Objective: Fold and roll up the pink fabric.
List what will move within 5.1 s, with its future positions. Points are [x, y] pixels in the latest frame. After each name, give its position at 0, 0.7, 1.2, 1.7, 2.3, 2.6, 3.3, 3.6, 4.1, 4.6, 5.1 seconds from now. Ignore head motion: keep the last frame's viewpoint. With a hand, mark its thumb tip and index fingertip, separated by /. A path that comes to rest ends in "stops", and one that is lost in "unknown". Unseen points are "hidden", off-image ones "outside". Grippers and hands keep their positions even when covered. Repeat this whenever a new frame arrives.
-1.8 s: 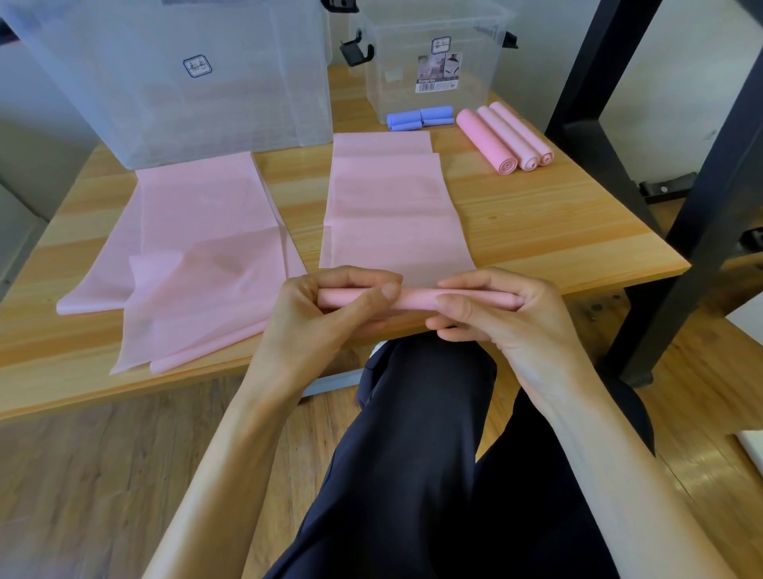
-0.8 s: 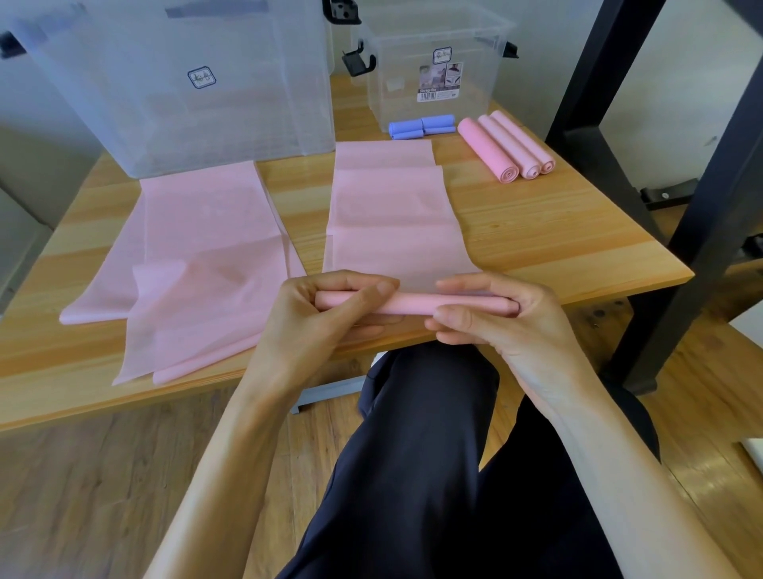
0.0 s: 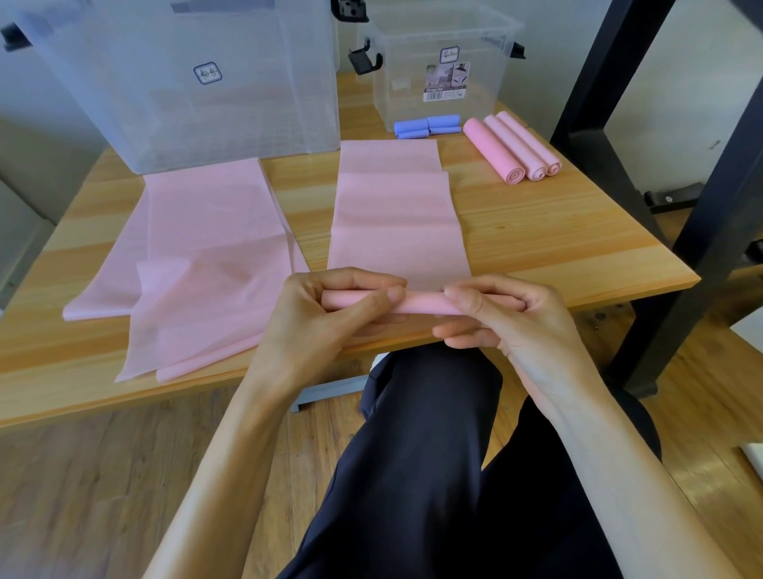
left hand: [397, 292]/[402, 284] [397, 289]/[400, 280] [394, 285]/[397, 283] [394, 286]/[396, 277] [386, 280]/[389, 277] [393, 293]/[395, 280] [396, 293]/[395, 277] [395, 293]/[396, 271] [392, 289]/[393, 275] [385, 273]/[388, 265] [401, 293]/[399, 265]
right hand: [450, 291]/[440, 290] [451, 286]/[440, 285] [446, 296]/[436, 286] [445, 294]/[438, 283] [441, 297]/[435, 277] [444, 289]/[438, 285] [447, 280]/[440, 283] [443, 284]/[437, 277] [450, 280]/[437, 280] [440, 296]/[434, 274] [452, 277]/[444, 273]

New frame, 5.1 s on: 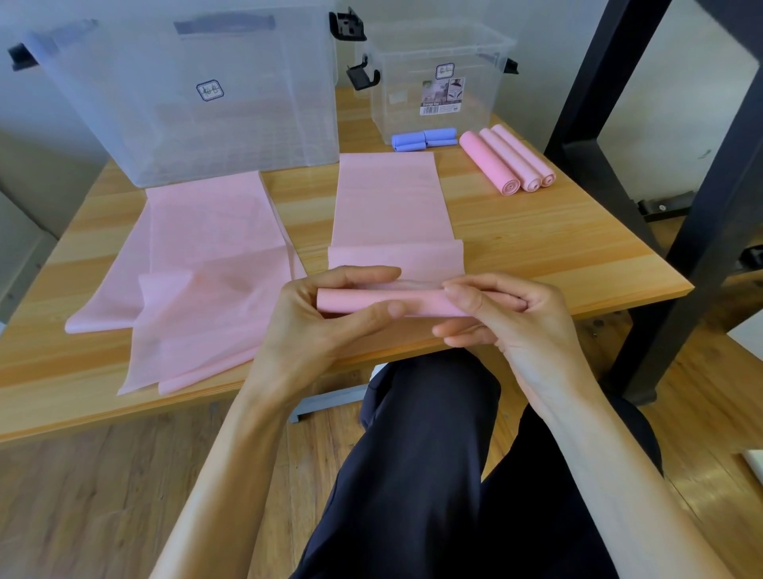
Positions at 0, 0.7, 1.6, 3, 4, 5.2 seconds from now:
pink fabric strip: [422, 302] [422, 291] [421, 266] [415, 223] [406, 225] [411, 234]
left hand: [401, 305]/[399, 277] [403, 291]/[406, 273] [396, 264]/[404, 247] [396, 218]/[400, 206] [383, 204]/[392, 202] [394, 231]/[399, 218]
right hand: [451, 289]/[443, 284] [453, 266]/[437, 279] [451, 250]/[440, 250] [445, 206]/[434, 211] [432, 220]/[427, 199] [438, 216]/[430, 225]

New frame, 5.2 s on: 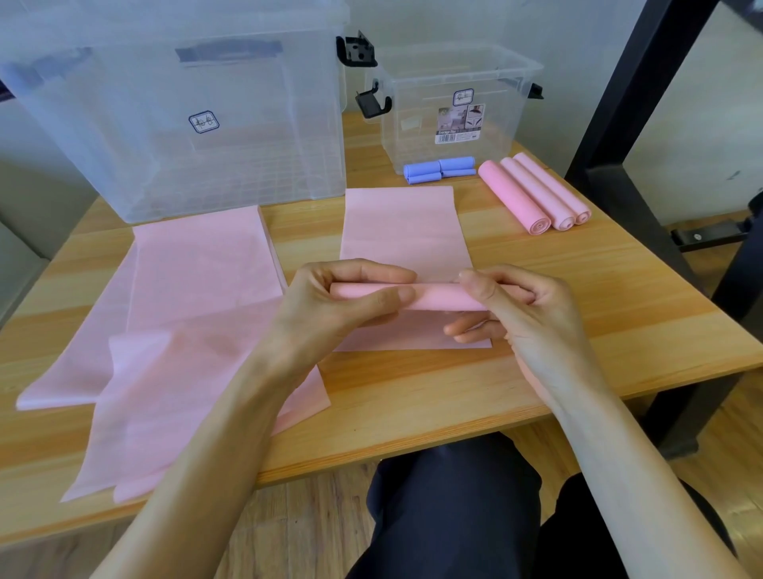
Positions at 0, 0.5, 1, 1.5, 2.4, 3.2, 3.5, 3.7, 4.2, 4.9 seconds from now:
left hand: [410, 294]/[415, 277] [405, 284]/[410, 280] [403, 283]/[406, 280] [410, 295]/[414, 280] [404, 289]/[407, 283] [404, 290]/[406, 281] [396, 275]/[398, 285] [400, 288]/[405, 278] [398, 284]/[404, 279] [400, 284]/[407, 284]
right hand: [463, 277]/[453, 283] [457, 285]/[449, 279] [450, 299]/[444, 280] [461, 283]/[448, 285] [457, 286]/[445, 280] [458, 289]/[447, 280] [447, 305]/[442, 282] [453, 290]/[445, 286] stops

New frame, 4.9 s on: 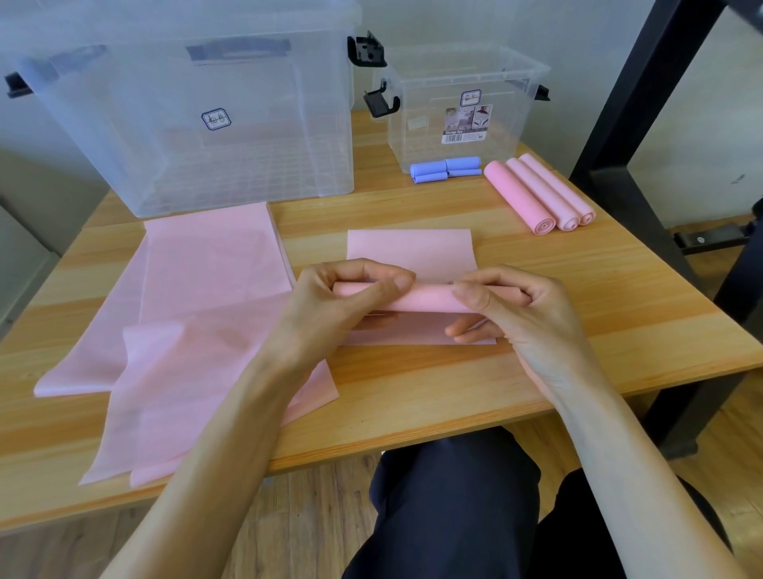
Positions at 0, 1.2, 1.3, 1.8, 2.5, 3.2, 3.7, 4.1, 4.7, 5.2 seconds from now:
left hand: [408, 279]/[414, 281] [407, 276]/[413, 279] [409, 286]/[411, 275] [411, 288]/[412, 279] [407, 278]/[407, 281] [417, 298]/[414, 283] [418, 300]/[415, 283] [417, 297]/[416, 279] [416, 302]/[413, 282] [410, 295]/[411, 278]
right hand: [459, 290]/[451, 284] [455, 297]/[451, 282] [458, 291]/[453, 284] [460, 289]/[450, 282] [451, 302]/[447, 278] [461, 288]/[454, 285] [463, 284]/[457, 287] [461, 285]/[453, 287] [447, 307]/[447, 286] [456, 293]/[450, 286]

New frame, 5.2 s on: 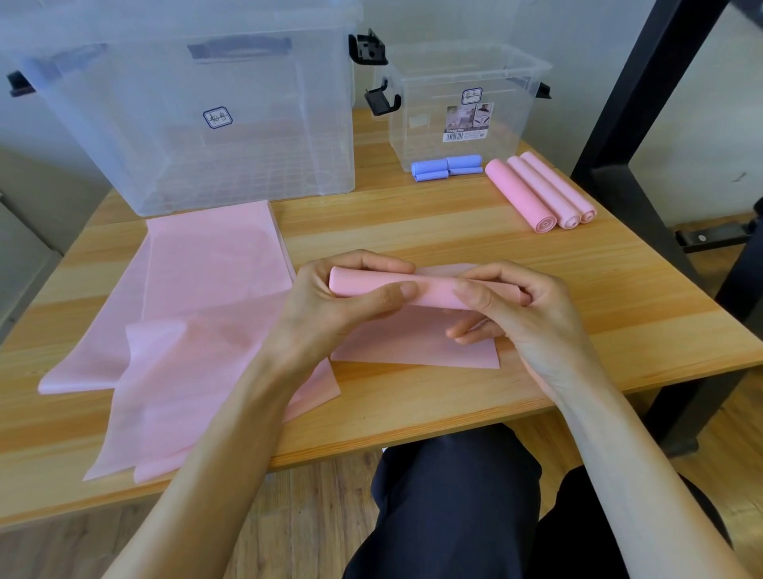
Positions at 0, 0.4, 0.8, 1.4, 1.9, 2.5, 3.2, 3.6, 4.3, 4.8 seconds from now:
pink fabric strip: [428, 290] [433, 292] [432, 293] [425, 294] [429, 293] [425, 294] [431, 294] [429, 294] [429, 293] [491, 222]
left hand: [411, 292]/[413, 275] [416, 300]/[414, 277] [412, 292]/[412, 280] [408, 283]/[413, 278] [415, 288]/[413, 276] [412, 286]/[413, 275] [421, 294]/[417, 275] [417, 294]/[415, 276] [413, 293]/[401, 244] [451, 230]/[448, 224]
right hand: [457, 290]/[451, 283] [467, 282]/[456, 280] [462, 285]/[454, 281] [452, 305]/[448, 279] [457, 296]/[452, 280] [453, 303]/[448, 278] [464, 285]/[455, 279] [463, 291]/[455, 277] [459, 299]/[455, 280] [521, 206]/[513, 198]

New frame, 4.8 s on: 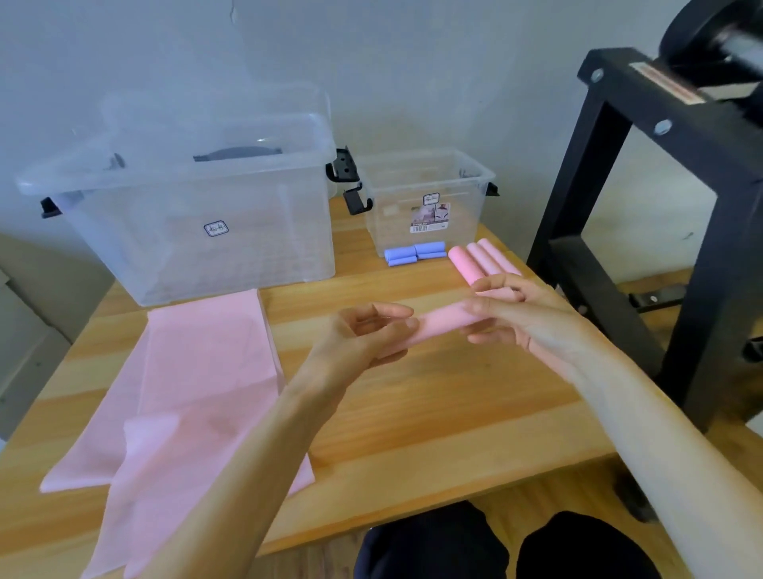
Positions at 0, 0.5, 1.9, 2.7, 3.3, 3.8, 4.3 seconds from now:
pink fabric strip: [444, 319] [465, 281] [465, 278] stops
left hand: [412, 325]/[411, 318] [482, 310]/[452, 277] [490, 309]/[466, 281] [419, 311]/[415, 296] [240, 355]/[244, 336] [121, 522]/[115, 491] outside/[126, 531]
right hand: [465, 308]/[465, 292] [440, 258]/[455, 246] [445, 246]/[451, 247] [430, 285]/[431, 293] [320, 357]/[323, 365] [239, 482]/[275, 484] [241, 484]/[243, 490]

